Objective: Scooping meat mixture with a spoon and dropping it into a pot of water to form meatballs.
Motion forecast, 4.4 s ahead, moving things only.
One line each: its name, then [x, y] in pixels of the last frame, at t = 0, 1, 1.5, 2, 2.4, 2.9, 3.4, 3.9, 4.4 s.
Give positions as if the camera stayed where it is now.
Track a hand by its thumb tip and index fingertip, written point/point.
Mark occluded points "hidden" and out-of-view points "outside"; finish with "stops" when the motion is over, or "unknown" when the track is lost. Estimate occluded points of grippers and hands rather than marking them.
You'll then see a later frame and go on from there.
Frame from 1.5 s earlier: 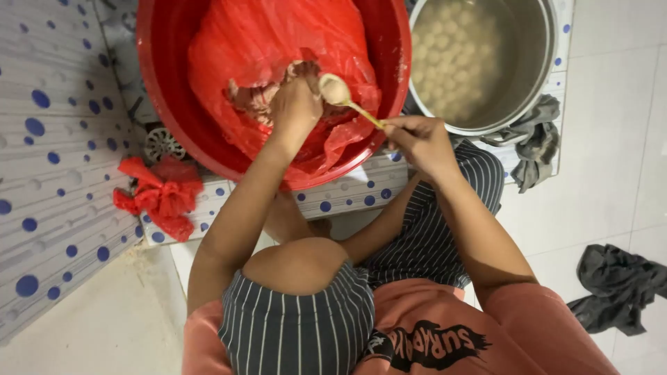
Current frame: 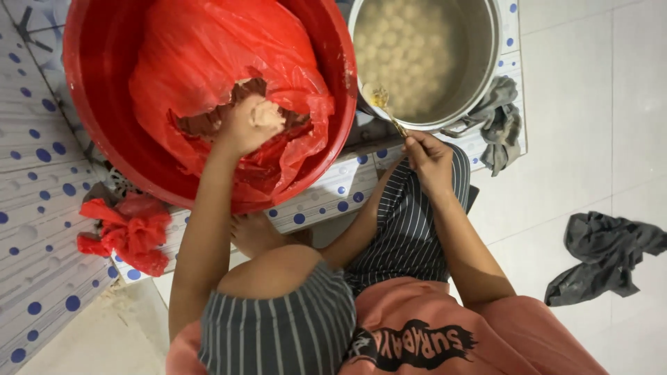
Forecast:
gold metal spoon: [389, 112] [392, 92] [393, 93] [393, 93] [394, 92] [394, 93] [400, 82] [278, 81] [277, 107]
handful of meat paste: [267, 115] [238, 125] [235, 123] [237, 120] [237, 115] [232, 102] [234, 99] [246, 96] [251, 105]
left hand: [278, 133]/[263, 101] [251, 100]/[233, 99] [242, 93]/[248, 99] [247, 95]/[238, 99] [267, 103]/[246, 99] [262, 95]/[246, 79] [233, 81]/[244, 106] [282, 94]/[258, 90] [272, 103]/[268, 99]
right hand: [409, 138]/[406, 131] [407, 123]/[404, 118] [407, 124]/[404, 118] [407, 123]/[404, 118] [408, 123]/[406, 117] [408, 123]/[406, 118] [415, 119]/[411, 112] [341, 114]/[319, 104] [317, 128]/[308, 119]

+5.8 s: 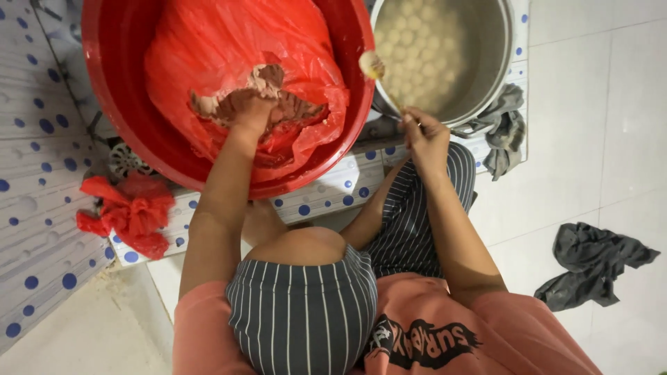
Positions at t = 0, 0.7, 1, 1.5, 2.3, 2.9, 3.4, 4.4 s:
gold metal spoon: [384, 86] [420, 82] [419, 81] [418, 81] [417, 81] [419, 69] [299, 76] [444, 62]
handful of meat paste: [258, 104] [264, 112] [251, 107] [258, 106] [263, 105] [259, 97] [265, 91] [264, 97]
pale meatball: hidden hidden hidden hidden hidden hidden [267, 84] [432, 48]
left hand: [281, 114]/[269, 111] [272, 100]/[261, 99] [266, 90]/[248, 80] [257, 77]/[264, 80] [291, 94]/[281, 80] [270, 77]/[279, 98] [301, 91]/[283, 90] [273, 111]/[266, 100]
right hand: [405, 117]/[402, 108] [431, 114]/[430, 105] [429, 113]/[426, 107] [430, 113]/[426, 106] [428, 113]/[425, 106] [430, 108]/[427, 101] [350, 117]/[338, 103] [459, 88]/[455, 80]

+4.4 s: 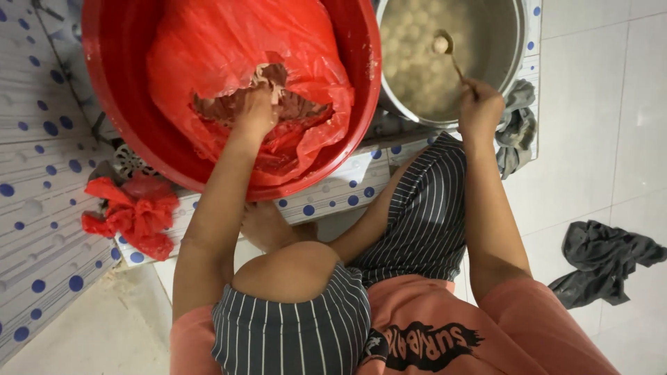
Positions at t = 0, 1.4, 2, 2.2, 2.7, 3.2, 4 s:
gold metal spoon: [453, 59] [425, 81] [424, 72] [424, 72] [426, 71] [428, 71] [427, 54]
handful of meat paste: [267, 96] [261, 109] [259, 103] [264, 103] [248, 92] [245, 93] [256, 92]
pale meatball: hidden hidden hidden hidden hidden [231, 77] [252, 82]
left hand: [277, 110]/[269, 98] [267, 89]/[259, 93] [240, 72]/[270, 83] [283, 86]/[278, 79] [220, 52]/[234, 58] [267, 87]/[255, 75] [300, 87]/[277, 98]
right hand: [469, 86]/[465, 78] [444, 110]/[440, 103] [440, 103]/[437, 95] [440, 102]/[438, 94] [441, 101]/[437, 94] [442, 101]/[441, 93] [443, 92]/[439, 85]

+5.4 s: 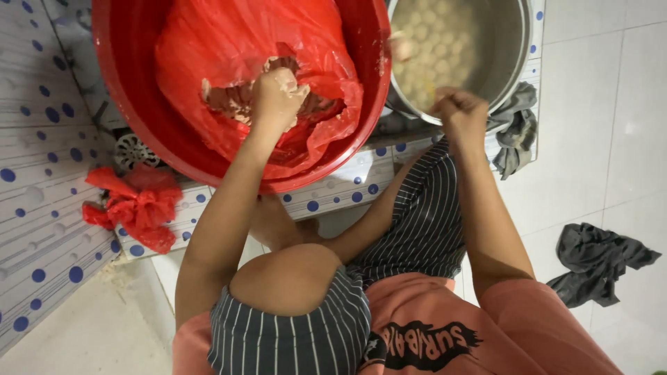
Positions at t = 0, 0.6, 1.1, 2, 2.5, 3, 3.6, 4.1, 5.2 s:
gold metal spoon: [415, 69] [364, 90] [320, 124] [423, 84] [427, 79] [427, 79] [429, 78] [334, 75] [446, 42]
pale meatball: hidden hidden hidden hidden hidden hidden [270, 82] [283, 85] [432, 32]
left hand: [304, 88]/[289, 98] [314, 71]/[279, 83] [317, 89]/[313, 90] [310, 92]/[301, 78] [299, 83]/[298, 88] [307, 87]/[291, 82] [309, 88]/[291, 85] [321, 94]/[304, 83] [297, 94]/[283, 105]
right hand: [441, 106]/[432, 98] [397, 118]/[387, 113] [356, 142]/[349, 135] [437, 115]/[431, 114] [439, 111]/[433, 107] [438, 111]/[433, 108] [440, 111]/[436, 107] [383, 114]/[373, 101] [456, 68]/[455, 61]

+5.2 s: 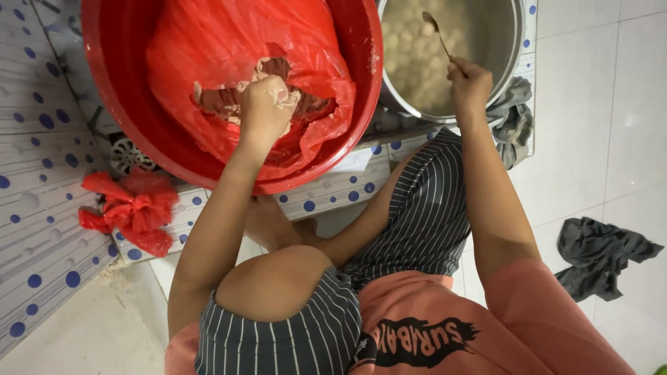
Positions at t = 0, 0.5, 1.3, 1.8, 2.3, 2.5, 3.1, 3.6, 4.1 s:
gold metal spoon: [441, 40] [336, 110] [423, 68] [464, 62] [461, 61] [462, 60] [462, 61] [447, 57] [314, 83]
handful of meat paste: [277, 93] [286, 97] [253, 93] [273, 96] [269, 93] [268, 92] [259, 91] [259, 89] [272, 95]
pale meatball: hidden hidden hidden hidden hidden hidden hidden [256, 84] [273, 90]
left hand: [292, 95]/[278, 106] [289, 90]/[286, 82] [279, 84]/[261, 72] [296, 85]/[294, 81] [296, 93]/[279, 97] [290, 92]/[284, 83] [269, 73]/[280, 97] [285, 87]/[278, 80] [311, 97]/[287, 83]
right hand: [452, 65]/[450, 58] [370, 132]/[362, 126] [428, 110]/[428, 113] [459, 100]/[455, 101] [457, 98]/[454, 100] [458, 99]/[454, 99] [457, 98]/[454, 99] [446, 101]/[445, 104] [356, 115]/[352, 105]

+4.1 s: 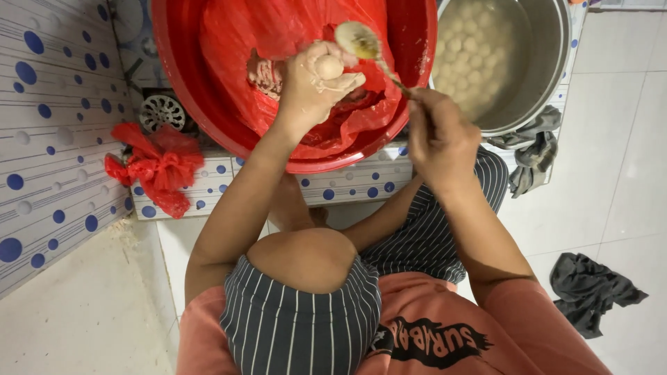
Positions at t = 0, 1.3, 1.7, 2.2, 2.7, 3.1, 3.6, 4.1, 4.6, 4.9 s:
gold metal spoon: [381, 64] [523, 44] [386, 101] [368, 119] [486, 78] [491, 69] [492, 71] [482, 68] [377, 83] [362, 94]
handful of meat paste: [327, 72] [323, 78] [325, 80] [341, 96] [320, 83] [335, 92] [339, 88] [334, 85] [330, 87] [318, 89]
left hand: [364, 81]/[345, 62] [338, 82]/[312, 89] [346, 71]/[331, 65] [366, 102]/[364, 92] [355, 96]/[336, 85] [361, 102]/[354, 90] [358, 96]/[360, 85] [341, 60]/[348, 77] [365, 93]/[344, 83] [344, 97]/[341, 86]
right hand: [415, 103]/[414, 91] [523, 77]/[522, 66] [409, 126]/[403, 121] [401, 140]/[394, 135] [494, 109]/[489, 106] [492, 101]/[490, 97] [493, 102]/[490, 98] [488, 105]/[487, 97] [410, 120]/[404, 110] [388, 128]/[379, 121]

